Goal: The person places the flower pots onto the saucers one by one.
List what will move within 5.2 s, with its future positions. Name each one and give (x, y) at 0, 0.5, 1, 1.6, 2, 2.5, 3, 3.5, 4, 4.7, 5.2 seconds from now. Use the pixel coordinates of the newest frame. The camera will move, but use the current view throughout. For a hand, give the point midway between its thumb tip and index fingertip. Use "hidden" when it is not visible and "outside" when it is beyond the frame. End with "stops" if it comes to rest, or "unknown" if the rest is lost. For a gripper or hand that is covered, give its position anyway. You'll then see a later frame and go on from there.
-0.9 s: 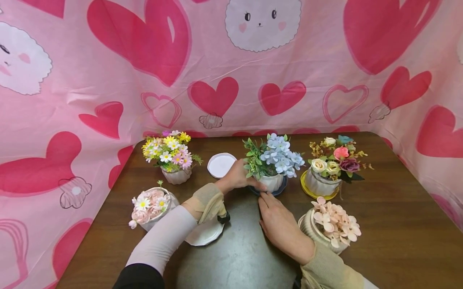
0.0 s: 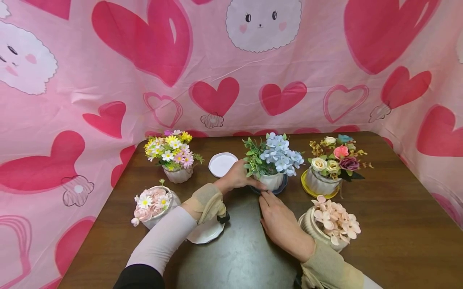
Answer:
left hand: (265, 175) (254, 173) (238, 170) (220, 177) (205, 183) (150, 168) (141, 166) (156, 171) (159, 171) (166, 169) (167, 166)
right hand: (262, 210) (261, 210) (260, 211) (248, 208) (236, 201) (229, 190) (225, 185) (226, 183) (226, 183) stops

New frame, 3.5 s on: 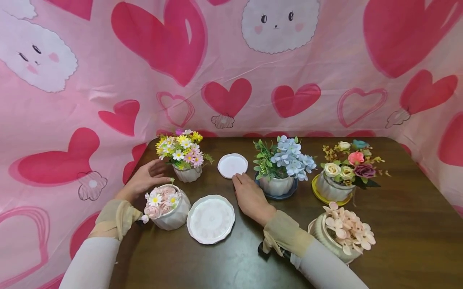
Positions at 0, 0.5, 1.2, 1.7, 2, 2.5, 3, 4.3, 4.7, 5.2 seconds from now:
small white saucer: (233, 166) (233, 166) (233, 167) (232, 169) (232, 171) (233, 172) (233, 173) stops
left hand: (166, 169) (169, 169) (175, 167) (177, 165) (178, 165) (179, 165) (180, 164) (180, 164) (178, 163) (176, 159)
right hand: (234, 185) (235, 184) (237, 185) (238, 187) (238, 188) (238, 190) (238, 191) stops

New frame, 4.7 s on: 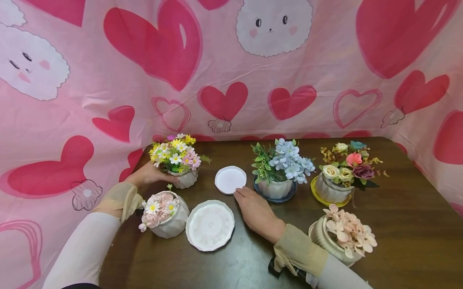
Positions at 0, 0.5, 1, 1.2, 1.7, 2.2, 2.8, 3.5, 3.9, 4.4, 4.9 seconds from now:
white pot with yellow, white and pink daisies: (179, 162) (177, 159) (177, 154) (175, 152) (175, 147) (183, 143) (192, 140) (202, 139) (207, 138) (212, 137) (216, 139)
left hand: (175, 168) (173, 164) (173, 159) (172, 158) (171, 153) (178, 149) (187, 148) (198, 145) (204, 144) (208, 143) (213, 145)

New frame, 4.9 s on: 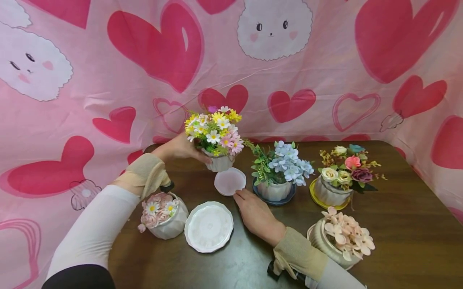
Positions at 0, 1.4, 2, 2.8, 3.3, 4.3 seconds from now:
white pot with yellow, white and pink daisies: (216, 140) (221, 148) (224, 152) (225, 154) (226, 155) (228, 159)
left hand: (213, 146) (218, 154) (218, 157) (221, 160) (221, 161) (224, 164)

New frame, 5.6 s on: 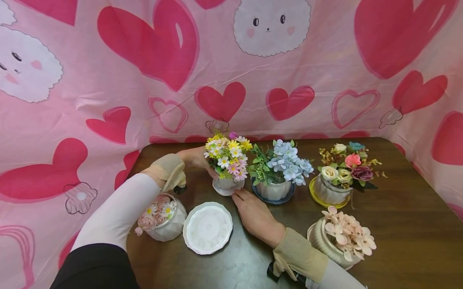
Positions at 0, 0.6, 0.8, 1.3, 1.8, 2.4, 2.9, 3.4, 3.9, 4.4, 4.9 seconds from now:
white pot with yellow, white and pink daisies: (228, 162) (228, 163) (228, 164) (229, 165) (228, 166) (227, 167) (226, 167) (225, 166) (225, 167) (223, 166) (217, 164)
small white saucer: (229, 184) (229, 184) (229, 184) (229, 184) (229, 184) (229, 184) (229, 184) (229, 184) (229, 184) (224, 186) (219, 183)
left hand: (224, 165) (225, 166) (225, 167) (225, 168) (225, 169) (224, 170) (221, 170) (220, 171) (215, 172) (208, 177) (199, 182)

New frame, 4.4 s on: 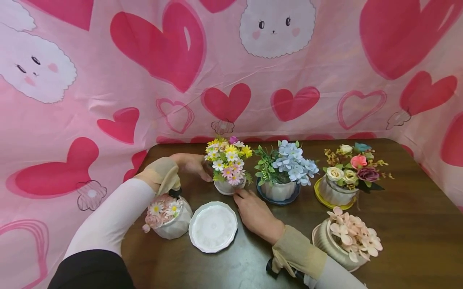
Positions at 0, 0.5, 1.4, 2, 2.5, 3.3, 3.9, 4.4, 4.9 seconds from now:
white pot with yellow, white and pink daisies: (228, 166) (223, 164) (216, 161) stops
small white saucer: (229, 185) (224, 183) (218, 179) stops
left hand: (213, 177) (204, 182) (196, 178) (186, 166) (169, 163) (154, 192) (154, 207) (154, 213) (160, 213)
right hand: (236, 201) (232, 198) (225, 194) (225, 197) (226, 207) (229, 231) (232, 241) (233, 246) (235, 247)

